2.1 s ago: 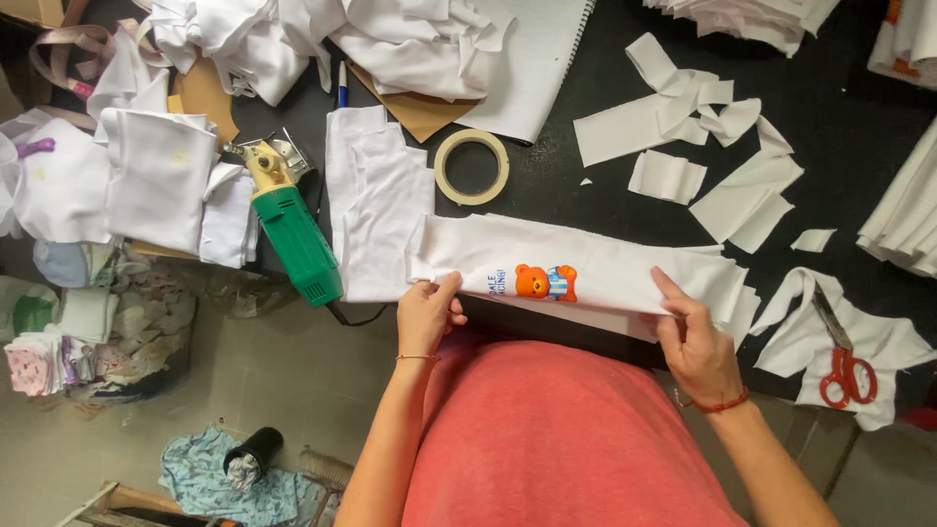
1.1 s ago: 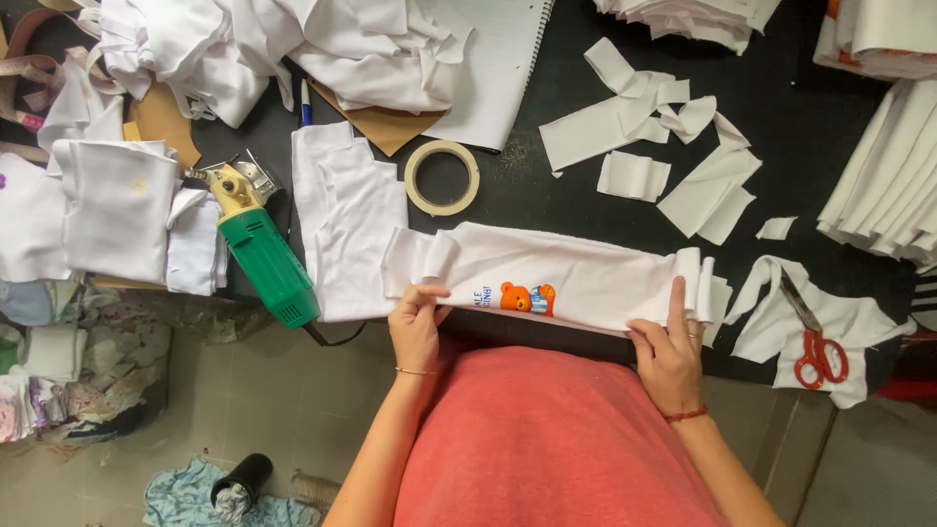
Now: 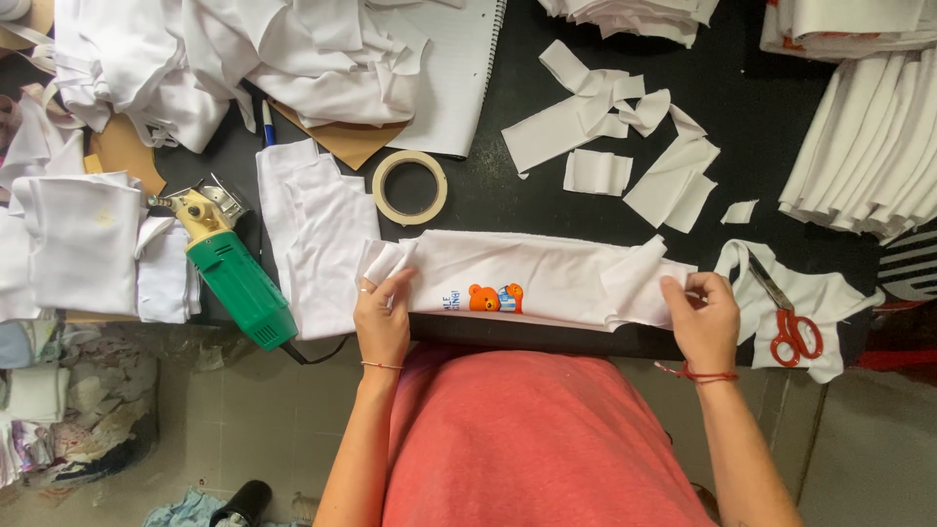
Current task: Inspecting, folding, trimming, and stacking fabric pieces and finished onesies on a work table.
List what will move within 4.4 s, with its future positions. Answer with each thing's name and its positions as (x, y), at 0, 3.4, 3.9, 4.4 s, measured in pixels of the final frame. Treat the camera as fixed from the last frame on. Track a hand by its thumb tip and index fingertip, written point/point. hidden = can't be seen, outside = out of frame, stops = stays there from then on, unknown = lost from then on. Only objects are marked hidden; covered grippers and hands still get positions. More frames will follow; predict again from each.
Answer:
white sleeve piece with yellow mark: (15, 263) outside outside outside
left hand: (404, 285)/(413, 274) outside outside outside

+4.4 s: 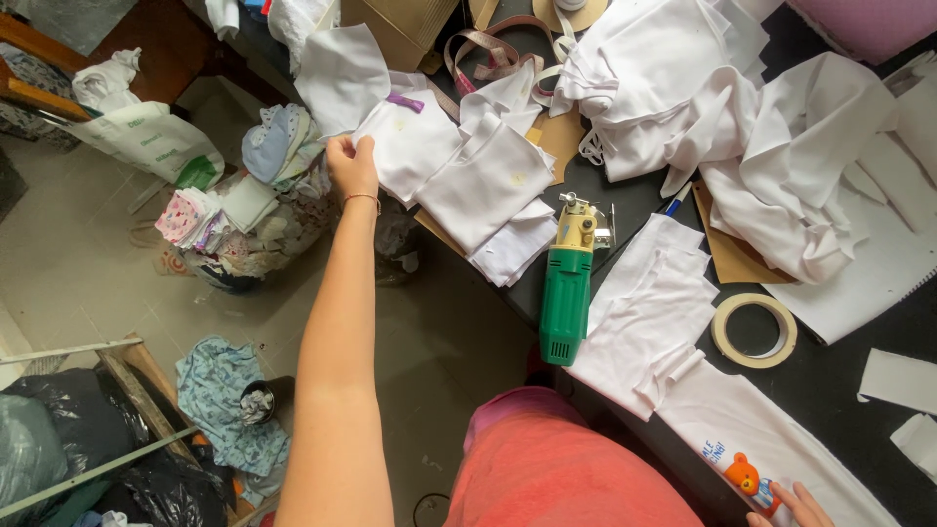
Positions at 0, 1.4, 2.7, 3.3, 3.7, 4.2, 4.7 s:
white sleeve piece with yellow mark: (406, 143) outside (754, 508) stops
small white fabric rectangle: hidden outside outside outside outside outside (832, 519)
small rippled white fabric rectangle: hidden outside outside outside outside outside (815, 514)
left hand: (371, 142)/(359, 148) outside (919, 519)/outside outside outside outside (826, 501)/(849, 486)
right hand: (753, 517)/(775, 485) outside outside outside outside outside outside/(858, 526)

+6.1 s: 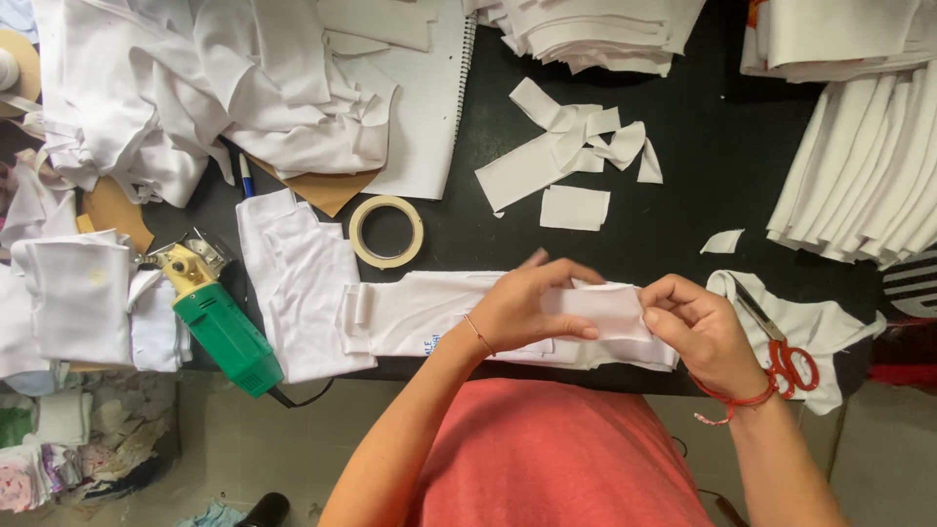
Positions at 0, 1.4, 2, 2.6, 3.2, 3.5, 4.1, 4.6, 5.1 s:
wide white fabric strip: (597, 310) (538, 340) (538, 340) hidden hidden hidden hidden hidden hidden
narrow white fabric strip: (625, 145) (617, 147) (605, 270) (519, 334) (477, 396) (461, 388) (490, 354) (512, 330) (498, 353)
left hand: (597, 339)/(590, 279) (527, 335)/(544, 297) (584, 323)/(584, 280) (511, 331)/(516, 333) (456, 400)/(469, 369) (470, 414)/(475, 361) (454, 369)/(461, 351) (469, 332)/(462, 337) (476, 356)/(476, 320)
right hand: (650, 310)/(638, 307) (606, 164)/(617, 152) (610, 264)/(612, 226) (534, 372)/(524, 321) (489, 395)/(504, 413) (446, 407)/(451, 415) (519, 332)/(533, 342) (561, 323)/(571, 333) (505, 357)/(505, 329)

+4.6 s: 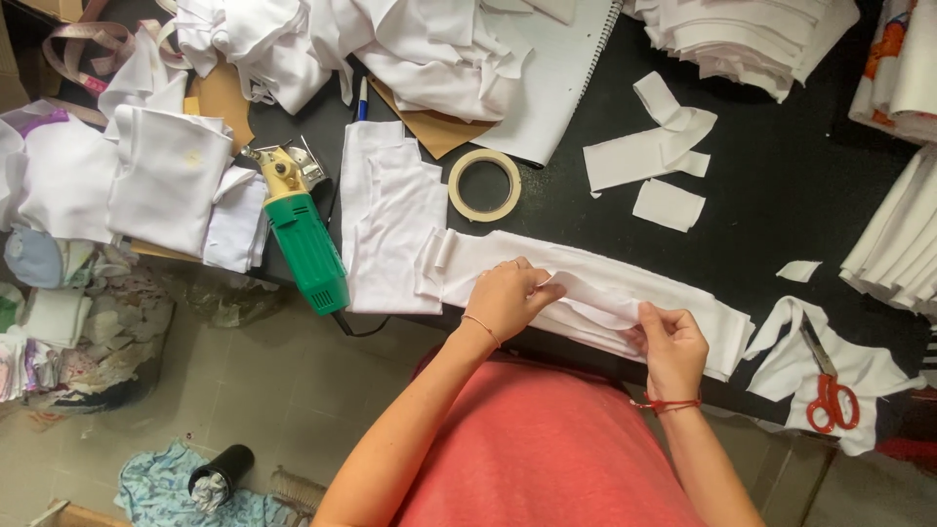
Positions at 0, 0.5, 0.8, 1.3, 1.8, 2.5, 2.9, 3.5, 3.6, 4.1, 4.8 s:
narrow white fabric strip: (593, 300) (585, 315) (563, 315) (527, 300) (527, 300) (527, 300) (527, 300) hidden hidden hidden hidden
plain white sleeve piece: (67, 179) (67, 179) (67, 179) (67, 179) (91, 182) (83, 182) (11, 168) (525, 330) (581, 304) (563, 323) (566, 302)
left hand: (560, 289)/(546, 295) (558, 315)/(573, 278) (540, 339)/(551, 299) (73, 239)/(83, 237) (37, 218)/(33, 228) (34, 225)/(23, 231) outside (467, 280)/(478, 268) (514, 282)/(524, 275) (525, 304)/(527, 296) (524, 316)/(531, 291)
right hand: (645, 302)/(651, 315) (597, 317)/(606, 289) (572, 349)/(579, 297) (510, 316)/(509, 282) (542, 303)/(544, 276) (515, 313)/(515, 282) (503, 313)/(501, 283) (570, 308)/(576, 289) (613, 309)/(614, 299) (602, 325)/(597, 315) (612, 333)/(616, 299)

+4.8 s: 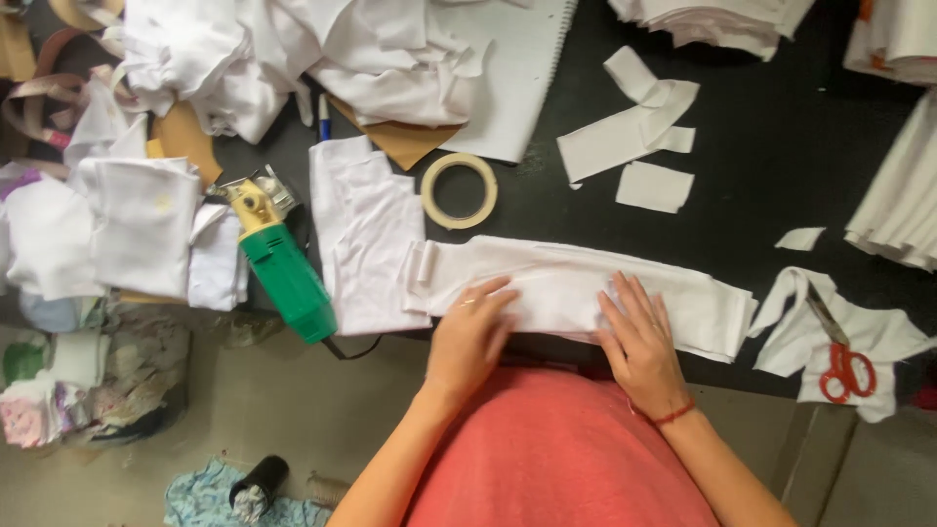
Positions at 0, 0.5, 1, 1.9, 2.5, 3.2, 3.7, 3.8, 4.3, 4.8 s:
white onesie panel with orange bear print: (571, 288) (571, 288) (567, 297) (574, 296) (575, 294) (566, 296) (561, 288) (531, 287) (567, 294) (582, 304)
left hand: (507, 325)/(511, 298) (443, 318)/(431, 308) (455, 304)/(434, 326) (411, 318)/(403, 301) (445, 297)/(427, 302) (466, 304)/(464, 294) (465, 315)/(451, 314) (486, 327)/(467, 332) (575, 397)/(606, 332) (641, 397)/(643, 397)
right hand: (599, 332)/(599, 298) (674, 372)/(669, 356) (650, 372)/(640, 360) (625, 373)/(613, 361) (618, 367)/(601, 358) (639, 317)/(615, 304) (652, 336)/(663, 324) (591, 330)/(596, 300) (653, 313)/(654, 304) (643, 313)/(638, 300)

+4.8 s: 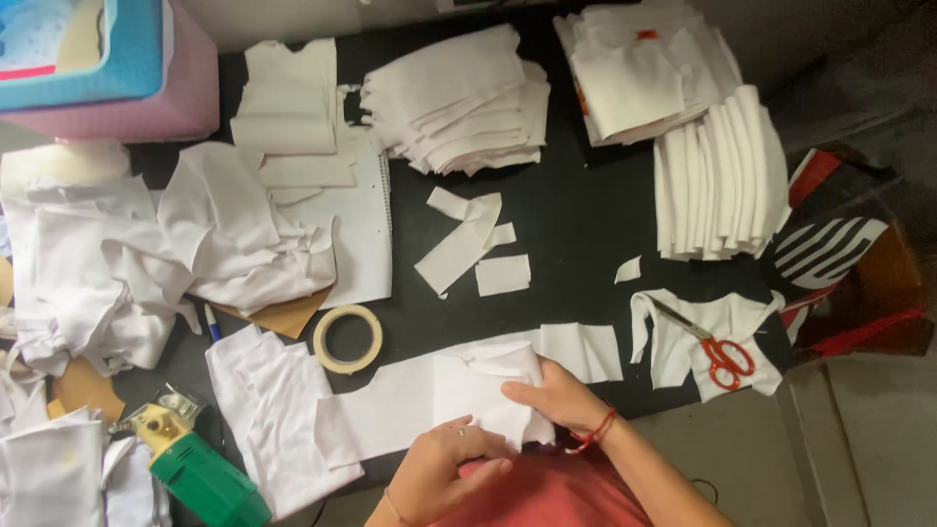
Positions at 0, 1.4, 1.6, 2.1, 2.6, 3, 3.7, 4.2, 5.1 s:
long plain white onesie panel: (439, 392) (457, 391) (458, 392) (463, 388) (471, 382) (463, 382) (447, 389) stops
left hand: (508, 464)/(513, 463) (335, 453)/(336, 446) (335, 442)/(328, 429) (442, 408)/(444, 402) (466, 371)/(445, 330) (439, 410)/(444, 394) (310, 420)/(305, 420) (302, 438)/(296, 441) (305, 437)/(298, 440)
right hand: (507, 385)/(506, 373) (547, 371)/(551, 347) (558, 373)/(546, 355) (548, 382)/(538, 362) (600, 365)/(593, 334) (566, 349)/(569, 330) (574, 341)/(579, 328) (595, 354)/(597, 347) (590, 351)/(593, 345)

